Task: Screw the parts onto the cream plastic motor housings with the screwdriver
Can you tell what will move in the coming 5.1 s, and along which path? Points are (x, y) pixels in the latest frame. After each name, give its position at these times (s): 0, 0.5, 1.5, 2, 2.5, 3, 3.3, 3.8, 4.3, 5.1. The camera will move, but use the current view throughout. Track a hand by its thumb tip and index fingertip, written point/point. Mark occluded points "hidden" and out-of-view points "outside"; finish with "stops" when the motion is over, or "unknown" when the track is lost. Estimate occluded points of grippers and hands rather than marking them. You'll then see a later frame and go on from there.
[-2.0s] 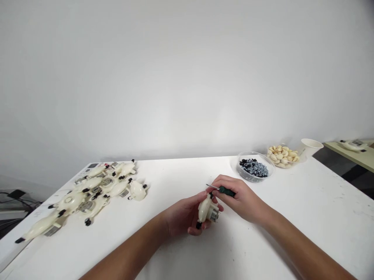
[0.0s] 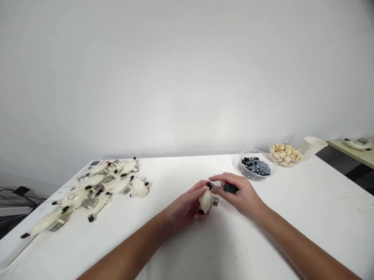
cream plastic motor housing with black tips: (206, 199) (200, 192) stops
left hand: (207, 186)/(213, 189) (201, 181)/(204, 182) (200, 181)/(204, 183) (200, 180)/(205, 182) (200, 181)/(204, 182) stops
right hand: (214, 189)/(209, 181) (224, 187)/(223, 186) (222, 180)/(217, 184) (221, 186)/(215, 185) (220, 185)/(215, 184) (220, 186)/(223, 181) (220, 184)/(224, 184) (220, 188)/(223, 185) (220, 186)/(220, 184) (221, 184)/(220, 189)

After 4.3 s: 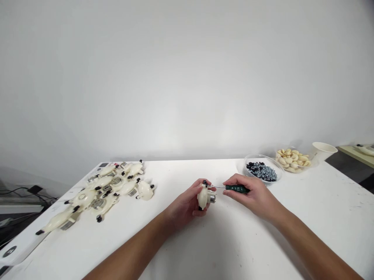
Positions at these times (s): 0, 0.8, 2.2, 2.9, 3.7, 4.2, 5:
cream plastic motor housing with black tips: (204, 198) (204, 197) (204, 198) (204, 197) (206, 196) (208, 194) (205, 189)
green-handled screwdriver: (230, 187) (231, 187) (231, 189) (229, 193) (232, 190) (231, 186) (228, 202)
left hand: (205, 185)/(209, 188) (206, 186)/(209, 189) (206, 185)/(210, 190) (206, 185)/(211, 190) (204, 188)/(211, 176) (202, 191)/(211, 188) (214, 196)/(203, 191)
right hand: (225, 191)/(225, 188) (226, 188)/(225, 194) (226, 191)/(226, 199) (223, 187)/(225, 203) (225, 195)/(224, 190) (223, 191)/(221, 186) (214, 200)/(220, 195)

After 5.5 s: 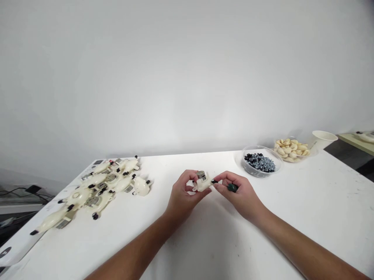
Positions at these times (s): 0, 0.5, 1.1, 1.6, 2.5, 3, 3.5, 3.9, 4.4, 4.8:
cream plastic motor housing with black tips: (202, 183) (202, 182) (203, 187) (203, 191) (196, 180) (193, 187) (195, 191) (194, 194) (189, 191) (196, 191)
green-handled screwdriver: (231, 187) (232, 177) (243, 174) (231, 170) (221, 178) (221, 178) (216, 186) (215, 188) (217, 186) (219, 182)
left hand: (210, 189)/(198, 187) (211, 191)/(202, 181) (208, 203)/(197, 188) (207, 208)/(197, 190) (193, 172)/(207, 182) (190, 172)/(204, 189) (195, 178)/(209, 185) (196, 183)/(201, 186) (190, 173)/(195, 184) (195, 172)/(201, 185)
right hand: (214, 185)/(216, 185) (217, 182)/(226, 188) (223, 175)/(226, 181) (225, 173)/(229, 178) (218, 179)/(214, 178) (219, 181)/(215, 178) (213, 191)/(208, 185) (213, 194)/(208, 189) (216, 191)/(210, 185) (218, 186)/(213, 179)

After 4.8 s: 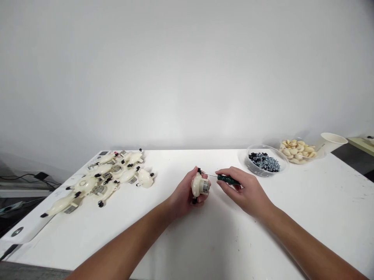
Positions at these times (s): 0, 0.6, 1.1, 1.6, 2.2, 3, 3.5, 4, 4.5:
cream plastic motor housing with black tips: (199, 185) (201, 186) (200, 190) (200, 192) (200, 195) (199, 189) stops
left hand: (198, 167)/(204, 180) (209, 182)/(209, 182) (202, 185)/(206, 185) (203, 186)/(207, 189) (205, 191)/(208, 191) (207, 192)/(206, 186) (201, 190)/(205, 186) (203, 193)/(205, 188) (205, 196)/(202, 188)
right hand: (221, 182)/(216, 175) (223, 180)/(220, 176) (224, 182)/(219, 177) (225, 187)/(222, 186) (220, 188)/(223, 188) (219, 178)/(222, 184) (220, 187)/(220, 186) stops

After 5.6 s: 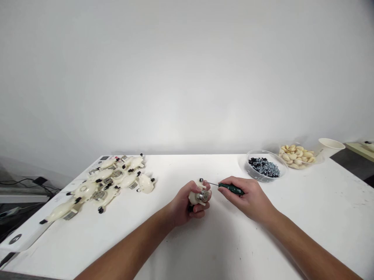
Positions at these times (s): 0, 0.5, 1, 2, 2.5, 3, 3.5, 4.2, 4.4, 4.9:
green-handled screwdriver: (224, 186) (225, 185) (224, 186) (223, 184) (224, 188) (224, 188) (224, 191) stops
left hand: (200, 192)/(204, 190) (201, 194)/(205, 191) (202, 194)/(206, 190) (202, 195)/(206, 190) (206, 201)/(205, 194) (205, 201)/(205, 193) (206, 204)/(205, 194) (203, 197)/(206, 192) (203, 200)/(206, 195) (204, 203)/(205, 197)
right hand: (221, 189)/(219, 190) (222, 188)/(221, 191) (222, 189)/(221, 192) (222, 188)/(218, 186) (220, 191)/(225, 196) (218, 186)/(222, 195) (221, 185)/(222, 196) (219, 196)/(229, 201) (218, 197)/(230, 202) (216, 192)/(231, 198)

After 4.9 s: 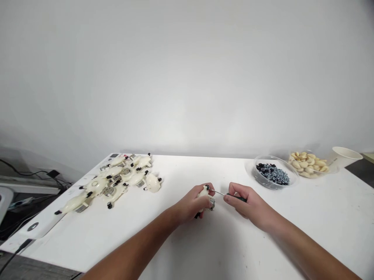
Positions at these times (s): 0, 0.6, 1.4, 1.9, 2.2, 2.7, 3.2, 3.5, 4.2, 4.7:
cream plastic motor housing with black tips: (204, 199) (205, 198) (207, 201) (206, 200) (206, 198) (205, 199) (206, 203) (207, 203) (206, 202) (209, 206)
right hand: (223, 195)/(238, 202) (222, 194)/(236, 202) (224, 198)/(239, 209) (224, 194)/(238, 209) (221, 200)/(232, 209) (227, 198)/(229, 199) (225, 197)/(236, 205) (228, 195)/(235, 203) (226, 198)/(234, 202) (228, 201)/(237, 205)

